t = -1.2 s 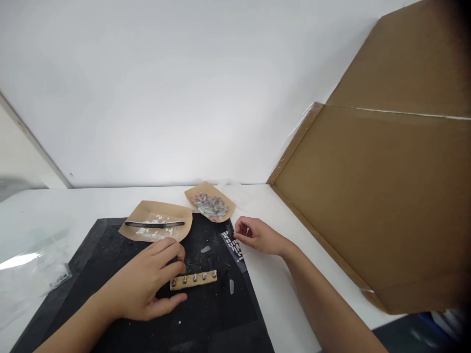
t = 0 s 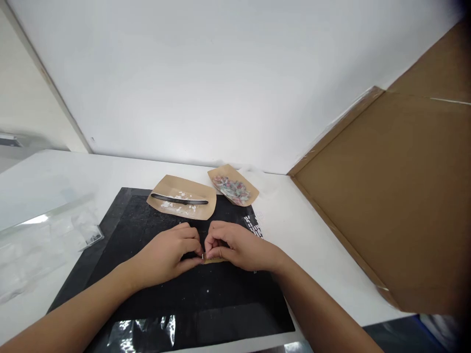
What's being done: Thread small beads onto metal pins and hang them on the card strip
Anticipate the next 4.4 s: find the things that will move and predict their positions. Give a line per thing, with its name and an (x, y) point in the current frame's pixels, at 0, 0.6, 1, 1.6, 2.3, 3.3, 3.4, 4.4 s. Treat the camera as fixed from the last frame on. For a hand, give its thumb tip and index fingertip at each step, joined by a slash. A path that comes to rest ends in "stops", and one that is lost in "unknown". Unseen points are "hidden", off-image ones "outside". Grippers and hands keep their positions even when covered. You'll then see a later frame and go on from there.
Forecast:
right hand: (209, 256)/(210, 257) (206, 256)/(208, 259) (207, 253)/(208, 257) (206, 255)/(208, 258) (206, 257)/(208, 258) (203, 260)/(206, 253) (202, 258)/(205, 253) (261, 205)/(263, 214)

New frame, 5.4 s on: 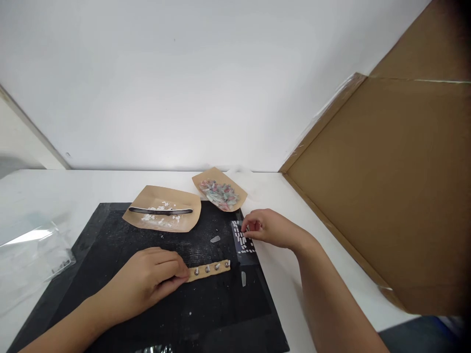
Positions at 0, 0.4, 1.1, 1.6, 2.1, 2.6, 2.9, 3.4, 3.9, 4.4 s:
tan card strip with metal pins: (207, 271) (207, 270) (207, 270) (207, 270) (207, 271) (207, 271) (207, 271) (207, 271) (204, 275) (201, 278)
clear sheet of white adhesive tabs: (244, 242) (244, 242) (244, 243) (244, 242) (244, 241) (244, 242) (245, 239) (242, 235) (240, 231) (240, 231)
small white adhesive tab: hidden hidden hidden hidden hidden hidden hidden (244, 229) (200, 271) hidden
left hand: (183, 277)/(190, 279) (184, 277)/(188, 280) (184, 276)/(190, 278) (184, 277)/(189, 280) (184, 276)/(189, 280) (183, 276)/(188, 280) (184, 278)/(190, 273) (194, 275)/(198, 267) (198, 275)/(199, 277) (198, 275)/(196, 279)
right hand: (247, 235)/(245, 235) (245, 235)/(245, 234) (249, 235)/(249, 238) (248, 234)/(246, 235) (249, 233)/(249, 233) (248, 234)/(248, 237) (249, 232)/(251, 237) (250, 228)/(253, 233) (207, 268)/(208, 270) (203, 273)/(203, 275)

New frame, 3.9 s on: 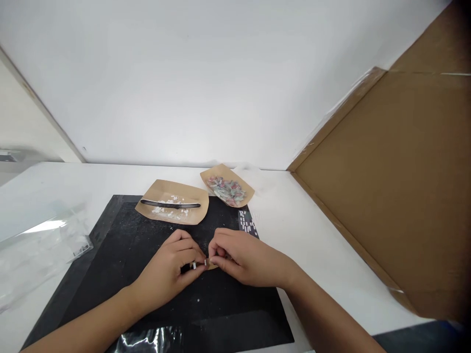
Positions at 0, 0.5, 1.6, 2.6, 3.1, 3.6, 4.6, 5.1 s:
right hand: (216, 258)/(217, 261) (211, 263)/(211, 265) (213, 264)/(212, 266) (207, 259)/(208, 258) (206, 266)/(207, 261) (205, 266)/(208, 261) (253, 224)/(253, 225) (254, 225)/(255, 226)

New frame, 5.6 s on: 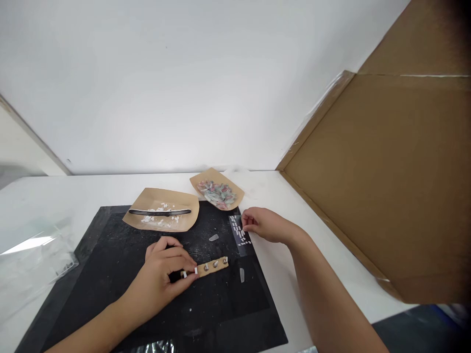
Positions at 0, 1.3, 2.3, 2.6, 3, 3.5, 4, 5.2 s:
clear sheet of white adhesive tabs: (241, 235) (240, 234) (237, 225) stops
left hand: (196, 273)/(197, 274) (203, 275)/(206, 261) (204, 270)/(206, 275) (205, 270)/(205, 277) (205, 271)/(203, 279) (206, 271)/(202, 280) (206, 271)/(201, 280) (206, 271)/(206, 277)
right hand: (245, 228)/(247, 228) (243, 224)/(245, 228) (214, 264)/(214, 270) (213, 265)/(213, 273) (212, 266)/(212, 273) (211, 266)/(212, 273) (211, 267)/(212, 273) (210, 264)/(208, 264)

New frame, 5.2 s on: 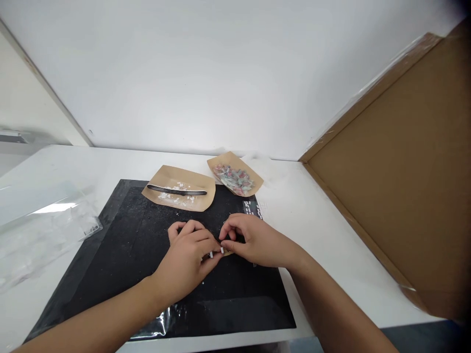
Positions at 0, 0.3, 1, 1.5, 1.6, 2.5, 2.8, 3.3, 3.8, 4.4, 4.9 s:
clear sheet of white adhesive tabs: (252, 211) (252, 211) (252, 211) (252, 211) (252, 211) (255, 220) (255, 220) (255, 221) stops
right hand: (225, 245)/(223, 244) (223, 242)/(221, 244) (225, 251)/(224, 252) (221, 252)/(223, 248) (221, 243)/(225, 241) (257, 218)/(258, 216) (257, 212)/(257, 213) (254, 214)/(253, 215) (254, 216)/(254, 217) (254, 217)/(253, 213) (253, 205)/(256, 207)

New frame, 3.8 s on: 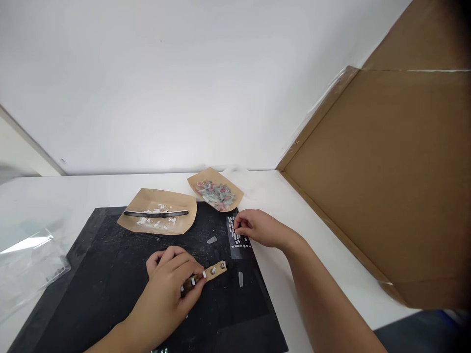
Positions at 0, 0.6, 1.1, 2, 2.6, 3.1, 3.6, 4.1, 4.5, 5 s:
tan card strip with metal pins: (204, 277) (204, 277) (204, 277) (204, 276) (204, 277) (204, 276) (204, 277) (204, 277) (200, 274) (191, 264)
small white adhesive tab: (193, 281) (193, 281) (194, 282) (193, 282) (194, 282) (193, 282) (192, 281) (193, 281) (188, 273) (180, 261)
small white adhesive tab: (204, 274) (204, 275) (204, 275) (204, 274) (205, 275) (204, 274) (204, 274) (204, 274) (200, 271) (191, 261)
left hand: (199, 275)/(203, 275) (197, 275)/(203, 274) (198, 274)/(204, 274) (197, 275)/(204, 274) (197, 275)/(204, 275) (198, 276)/(204, 276) (198, 277)/(204, 277) (202, 281)/(204, 275) (194, 276)/(201, 272) (189, 269)/(191, 257)
right hand: (238, 231)/(237, 232) (237, 232)/(236, 228) (235, 220)/(239, 222) (233, 225)/(234, 225) (228, 227)/(228, 227) (228, 225)/(231, 227) (240, 222)/(241, 226) (242, 223)/(240, 224) (241, 240)/(243, 242) (237, 229)/(238, 233)

